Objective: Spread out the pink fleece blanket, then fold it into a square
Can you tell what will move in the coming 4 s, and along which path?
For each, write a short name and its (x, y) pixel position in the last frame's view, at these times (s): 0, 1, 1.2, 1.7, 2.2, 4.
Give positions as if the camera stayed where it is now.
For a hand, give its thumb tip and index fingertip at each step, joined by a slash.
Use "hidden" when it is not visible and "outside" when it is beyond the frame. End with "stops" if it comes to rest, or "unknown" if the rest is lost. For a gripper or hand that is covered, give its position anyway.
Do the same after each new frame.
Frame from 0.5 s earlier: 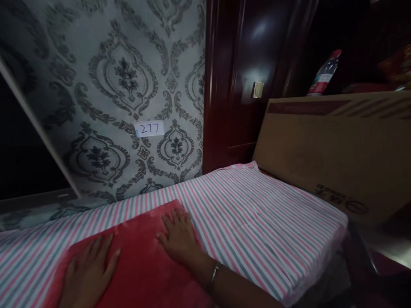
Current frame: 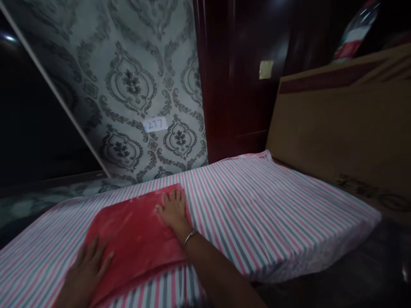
pink fleece blanket: (134, 240) (134, 240) (134, 240) (135, 242) (125, 263) (119, 243)
left hand: (100, 263)/(110, 255) (117, 254)/(112, 238) (112, 252)/(106, 237) unknown
right hand: (156, 206)/(164, 195) (172, 212)/(176, 198) (187, 225)/(193, 210) (181, 234)/(185, 217) (178, 252)/(188, 225) (168, 193)/(157, 184)

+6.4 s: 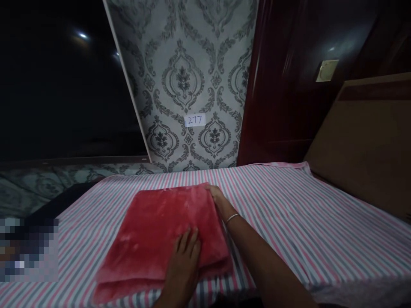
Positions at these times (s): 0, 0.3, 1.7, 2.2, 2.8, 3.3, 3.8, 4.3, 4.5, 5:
left hand: (188, 265)/(202, 241) (189, 269)/(201, 240) (160, 195)/(160, 194) (136, 197)/(138, 190) (176, 216)/(174, 201) (144, 234)/(146, 219) (134, 224)/(135, 223) (131, 228)/(133, 225) (131, 213)/(123, 208) (158, 204)/(154, 199)

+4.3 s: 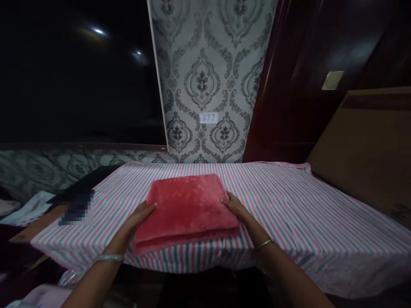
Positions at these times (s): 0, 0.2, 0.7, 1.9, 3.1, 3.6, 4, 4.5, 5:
pink fleece blanket: (187, 208) (188, 209) (189, 208) (189, 208) (189, 184) (190, 197) (189, 198) (189, 198) (190, 206)
left hand: (157, 198)/(157, 197) (156, 188)/(147, 185) (175, 186)/(170, 182) (186, 212)/(184, 197) (129, 182)/(130, 175) (159, 160)/(154, 160) unknown
right hand: (222, 198)/(222, 190) (218, 188)/(221, 179) (203, 182)/(205, 180) (199, 205)/(199, 193) (238, 183)/(236, 175) (219, 158)/(219, 160) unknown

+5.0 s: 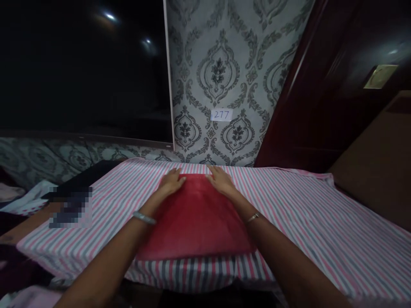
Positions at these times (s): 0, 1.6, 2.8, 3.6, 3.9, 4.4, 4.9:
pink fleece blanket: (196, 214) (196, 193) (197, 209) stops
left hand: (182, 177)/(179, 169) (165, 156)/(162, 154) (192, 186)/(187, 175) (191, 189)/(186, 180) (180, 180)/(173, 177) (177, 180)/(173, 179) (192, 193)/(186, 180)

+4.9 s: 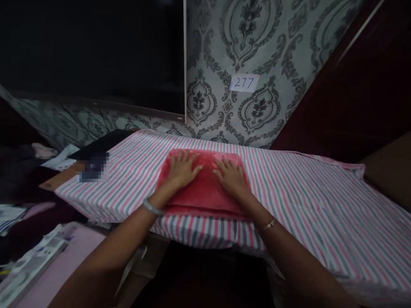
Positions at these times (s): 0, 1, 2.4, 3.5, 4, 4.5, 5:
left hand: (199, 167)/(194, 154) (172, 207)/(174, 190) (202, 209)/(206, 192) unknown
right hand: (215, 170)/(216, 161) (242, 199)/(241, 186) (300, 233)/(299, 219) (409, 248)/outside (243, 194)/(242, 177) (229, 206)/(229, 187) (251, 206)/(236, 190)

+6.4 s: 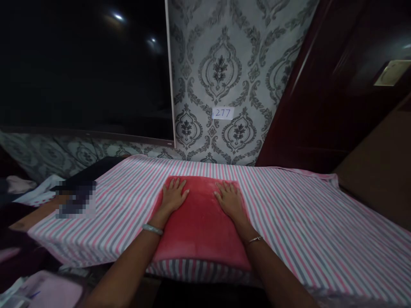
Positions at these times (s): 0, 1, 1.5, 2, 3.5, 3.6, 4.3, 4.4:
pink fleece blanket: (200, 218) (199, 215) (200, 215) (196, 204) (205, 210) stops
left hand: (186, 190)/(184, 181) (167, 197)/(163, 195) unknown
right hand: (216, 192)/(217, 184) (237, 207)/(240, 195) (235, 207)/(234, 198) unknown

